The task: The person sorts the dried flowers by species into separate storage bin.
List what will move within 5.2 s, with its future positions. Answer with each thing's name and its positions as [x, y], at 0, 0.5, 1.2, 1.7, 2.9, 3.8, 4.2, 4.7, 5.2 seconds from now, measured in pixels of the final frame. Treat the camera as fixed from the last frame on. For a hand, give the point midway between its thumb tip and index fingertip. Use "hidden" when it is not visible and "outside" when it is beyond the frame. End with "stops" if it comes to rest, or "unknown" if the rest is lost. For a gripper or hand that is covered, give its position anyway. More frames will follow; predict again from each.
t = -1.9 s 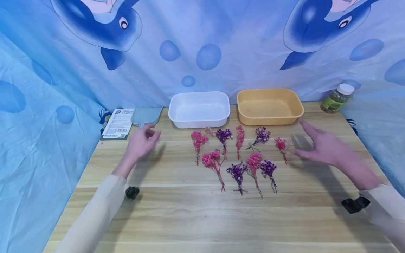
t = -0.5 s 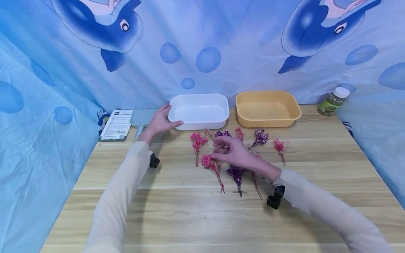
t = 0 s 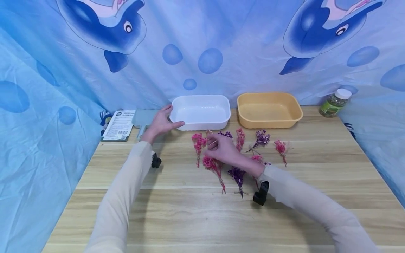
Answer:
pink dried flower sprig: [199, 145] [199, 145] [195, 144] [194, 143] [192, 143] [194, 143] [200, 133] [202, 118] [199, 108]
right hand: [201, 146] [197, 145] [189, 146] [189, 148] [188, 148] [192, 146] [199, 135] [202, 121] [198, 109]

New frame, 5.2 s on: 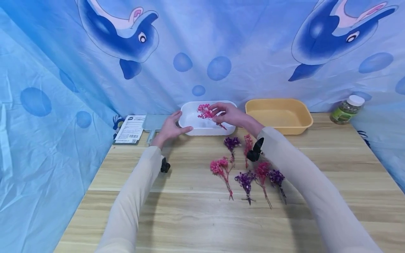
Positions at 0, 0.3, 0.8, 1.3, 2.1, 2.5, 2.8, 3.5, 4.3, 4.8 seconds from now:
pink dried flower sprig: [208, 113] [206, 112] [207, 120] [205, 123] [209, 125] stops
right hand: [207, 114] [205, 113] [206, 114] [204, 119] [212, 113] [224, 117] [235, 127] [246, 146] [245, 150] [244, 150]

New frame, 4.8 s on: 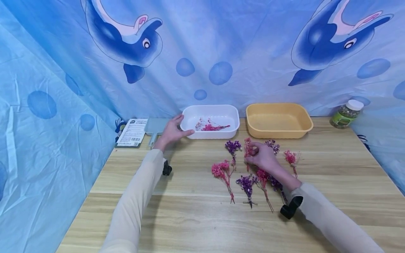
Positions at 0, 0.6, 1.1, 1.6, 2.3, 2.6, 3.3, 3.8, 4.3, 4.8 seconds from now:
slender pink dried flower sprig: [248, 150] [247, 149] [246, 147] [246, 145] [240, 135] [232, 129] [220, 121] [214, 118] [210, 122] [210, 125]
right hand: [245, 153] [244, 153] [245, 152] [244, 148] [240, 138] [233, 133] [221, 123] [213, 118] [209, 121] [208, 123]

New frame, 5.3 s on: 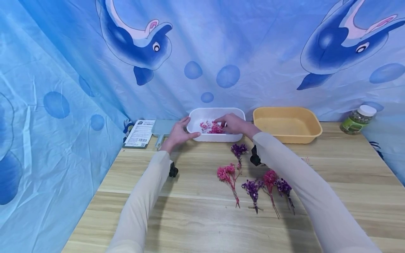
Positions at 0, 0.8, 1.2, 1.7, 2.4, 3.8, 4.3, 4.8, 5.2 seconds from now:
short pink dried flower sprig: [299, 164] [299, 164] [299, 164] [299, 164] [299, 164] [298, 164] [298, 163] [297, 156] [287, 149]
right hand: [215, 125] [232, 120] [259, 130] [284, 143] [305, 160] [301, 167] [302, 165] [299, 158] [289, 150]

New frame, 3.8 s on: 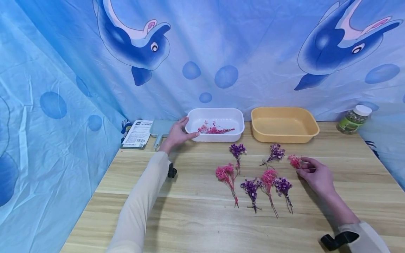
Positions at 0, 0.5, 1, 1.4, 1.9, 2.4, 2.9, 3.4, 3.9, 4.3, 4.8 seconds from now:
short pink dried flower sprig: [296, 163] [296, 162] [295, 156] [285, 149] [267, 137] [252, 131] [237, 125] [225, 122] [219, 125] [219, 130] [219, 130]
right hand: [299, 166] [299, 165] [297, 158] [287, 150] [268, 138] [252, 130] [237, 126] [224, 122] [220, 124] [222, 122] [226, 127]

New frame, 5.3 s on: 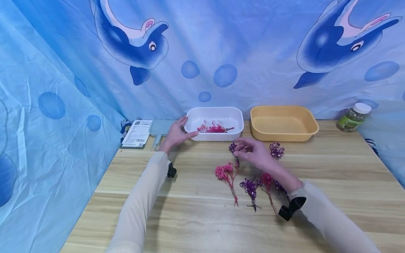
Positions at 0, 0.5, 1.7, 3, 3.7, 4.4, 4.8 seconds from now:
large pink dried flower sprig: [226, 175] [226, 175] [225, 175] [223, 174] [223, 170] [227, 154] [225, 140]
right hand: [231, 148] [230, 170] [226, 179] [225, 178] [224, 175] [228, 156] [227, 144]

